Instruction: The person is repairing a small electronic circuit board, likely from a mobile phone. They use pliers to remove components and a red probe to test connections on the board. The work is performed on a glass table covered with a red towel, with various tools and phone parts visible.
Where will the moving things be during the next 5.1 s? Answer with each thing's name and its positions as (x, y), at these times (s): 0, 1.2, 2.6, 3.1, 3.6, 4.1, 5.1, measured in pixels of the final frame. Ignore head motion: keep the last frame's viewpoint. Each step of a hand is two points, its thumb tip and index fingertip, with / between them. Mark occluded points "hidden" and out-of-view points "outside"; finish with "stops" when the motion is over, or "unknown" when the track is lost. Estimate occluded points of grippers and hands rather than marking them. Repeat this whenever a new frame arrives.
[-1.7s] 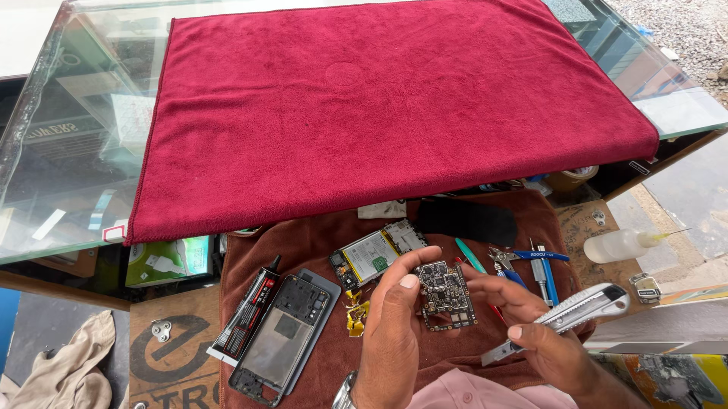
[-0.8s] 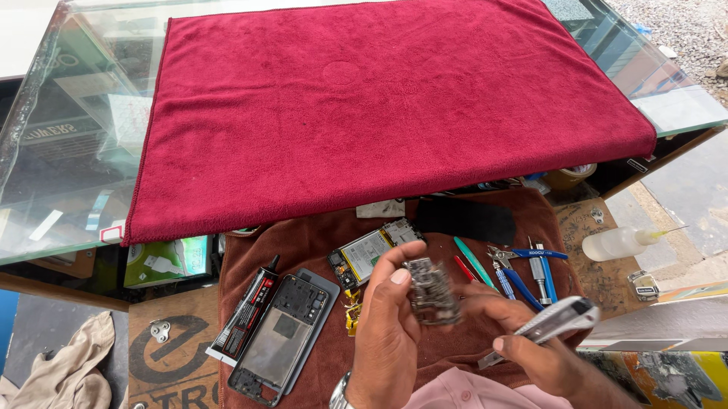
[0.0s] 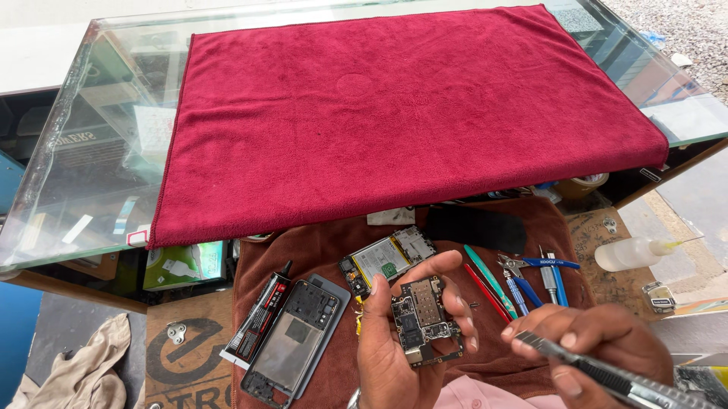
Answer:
small phone circuit board: (427, 322) (450, 349) (443, 335) (445, 328) (446, 330) (444, 331) (451, 311)
silver utility knife: (614, 377) (558, 392) (521, 319) (512, 302) (509, 295) (505, 297) (485, 337)
left hand: (371, 277)/(450, 257) (347, 302)/(489, 300) (336, 301)/(471, 286) (349, 287)/(475, 280) (350, 288)/(475, 281) (352, 287)/(475, 284) (458, 312)/(455, 288)
right hand: (552, 360)/(567, 336) (528, 390)/(540, 369) (496, 331)/(496, 302) (497, 324)/(506, 262) (497, 313)/(498, 277) (498, 299)/(502, 297) (515, 315)/(526, 245)

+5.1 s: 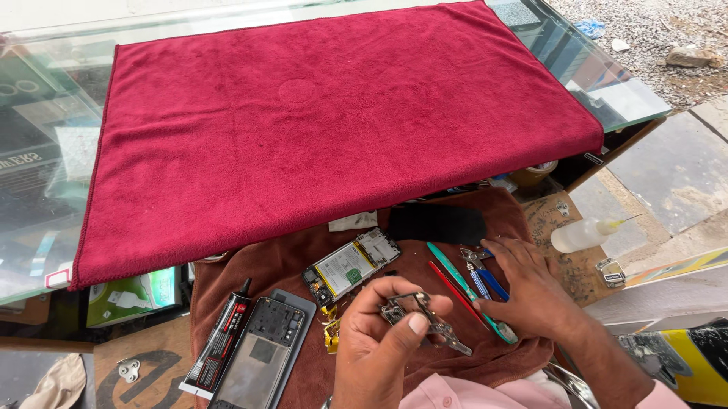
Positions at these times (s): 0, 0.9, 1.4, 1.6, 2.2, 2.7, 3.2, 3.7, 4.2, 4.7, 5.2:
small phone circuit board: (414, 316) (416, 321) (407, 311) (407, 311) (397, 307) stops
blue-handled cutting pliers: (485, 268) (509, 263) (509, 300) (489, 299) (507, 269) (482, 299) stops
left hand: (420, 317)/(417, 292) (428, 317)/(435, 285) (418, 306)/(420, 269) (424, 306)/(427, 272) (408, 300)/(412, 268) (417, 303)/(421, 276) stops
right hand: (481, 307)/(486, 237) (485, 296)/(513, 238) (502, 311)/(502, 243) (499, 311)/(493, 257) (501, 288)/(509, 234) (482, 315)/(480, 263) stops

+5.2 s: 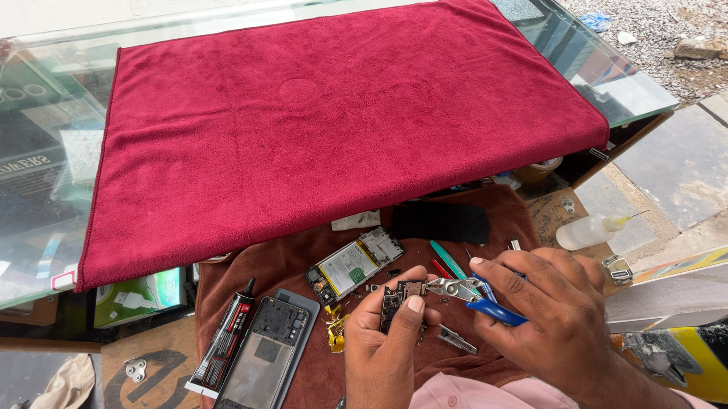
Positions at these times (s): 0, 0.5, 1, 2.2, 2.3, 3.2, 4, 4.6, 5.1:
blue-handled cutting pliers: (478, 294) (477, 294) (480, 295) (474, 296) (474, 296) (488, 298) (485, 308) stops
left hand: (415, 298)/(421, 274) (415, 297)/(421, 275) (417, 298)/(419, 272) (416, 296)/(418, 271) (416, 296)/(418, 272) (420, 302)/(424, 274) (432, 305)/(426, 286) (427, 302)/(427, 281) (426, 301)/(431, 280)
right hand: (481, 310)/(477, 263) (479, 307)/(478, 266) (483, 306)/(483, 262) (477, 312)/(478, 269) (476, 311)/(476, 269) (493, 310)/(495, 265) (484, 323)/(492, 269) (470, 321)/(488, 275) (477, 322)/(488, 274)

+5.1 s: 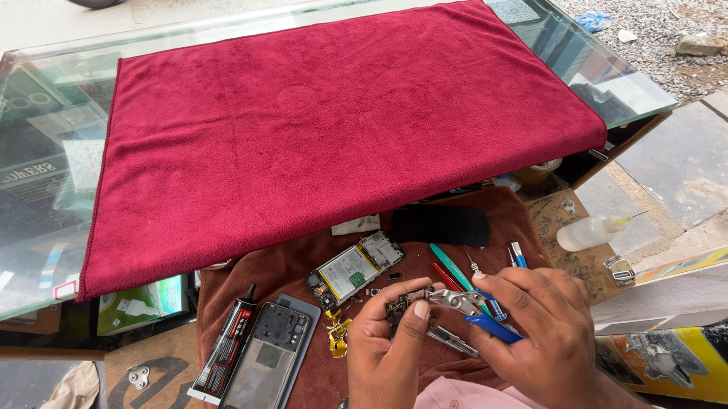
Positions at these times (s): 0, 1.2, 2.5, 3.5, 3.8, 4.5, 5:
small phone circuit board: (408, 310) (418, 310) (418, 318) (414, 314) (415, 326) (411, 317) (413, 312)
left hand: (421, 304)/(427, 283) (432, 312)/(438, 289) (425, 309)/(440, 302) (431, 309)/(434, 295) (421, 316)/(435, 313) (424, 315)/(430, 291) (425, 310)/(428, 289)

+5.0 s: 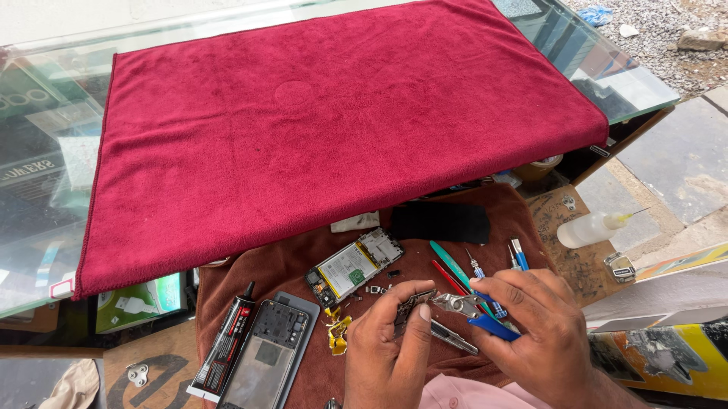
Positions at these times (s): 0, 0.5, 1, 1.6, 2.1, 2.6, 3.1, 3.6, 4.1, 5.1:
small phone circuit board: (413, 309) (414, 311) (412, 310) (398, 303) (398, 302) (320, 308) (336, 306) (417, 327) (441, 335) (445, 333)
blue-handled cutting pliers: (477, 312) (480, 318) (478, 317) (461, 321) (462, 319) (464, 314) (453, 304) (453, 290) stops
left hand: (424, 307)/(428, 286) (423, 306)/(430, 287) (429, 306)/(429, 291) (414, 304)/(412, 284) (426, 306)/(424, 296) (345, 307)/(335, 307) (339, 306)/(342, 265) (414, 341)/(408, 274) (445, 345)/(446, 304) (451, 341)/(458, 303)
right hand: (470, 326)/(476, 280) (475, 328)/(484, 288) (468, 334)/(472, 292) (469, 340)/(448, 320) (474, 342)/(451, 319) (458, 341)/(449, 304) (454, 325)/(454, 282) (445, 316)/(462, 269) (485, 330)/(466, 317) (473, 324)/(470, 318)

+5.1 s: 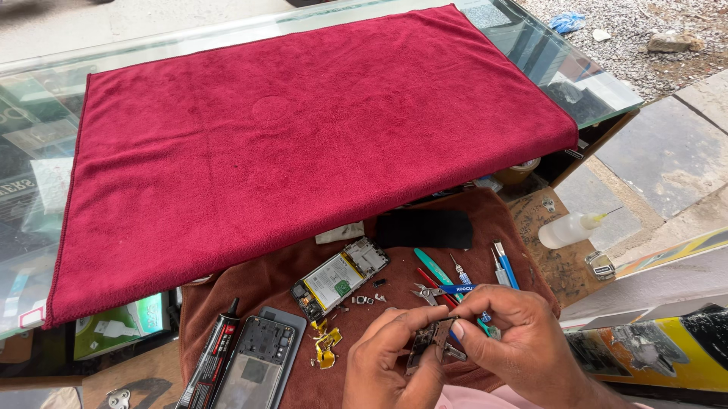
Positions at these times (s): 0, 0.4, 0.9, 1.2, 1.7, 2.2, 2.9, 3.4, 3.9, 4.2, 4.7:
small phone circuit board: (432, 341) (431, 341) (430, 342) (430, 341) (430, 340) (434, 338) (422, 324) (419, 324) (364, 329) (370, 336) (361, 335)
left hand: (438, 348)/(443, 310) (435, 351)/(444, 310) (432, 348)/(446, 312) (437, 344)/(444, 307) (434, 346)/(443, 308) (435, 346)/(438, 300) (356, 298)/(415, 283) (353, 296)/(410, 280) (331, 296)/(378, 261) (284, 301)/(392, 257) (282, 300)/(381, 259)
right hand: (460, 330)/(457, 324) (462, 328)/(457, 323) (460, 328)/(455, 326) (458, 325)/(451, 323) (459, 326)/(456, 326) (462, 322)/(450, 320) (622, 233)/(664, 224) (605, 224)/(655, 200) (575, 239)/(627, 225) (496, 270)/(539, 242) (422, 348)/(422, 297)

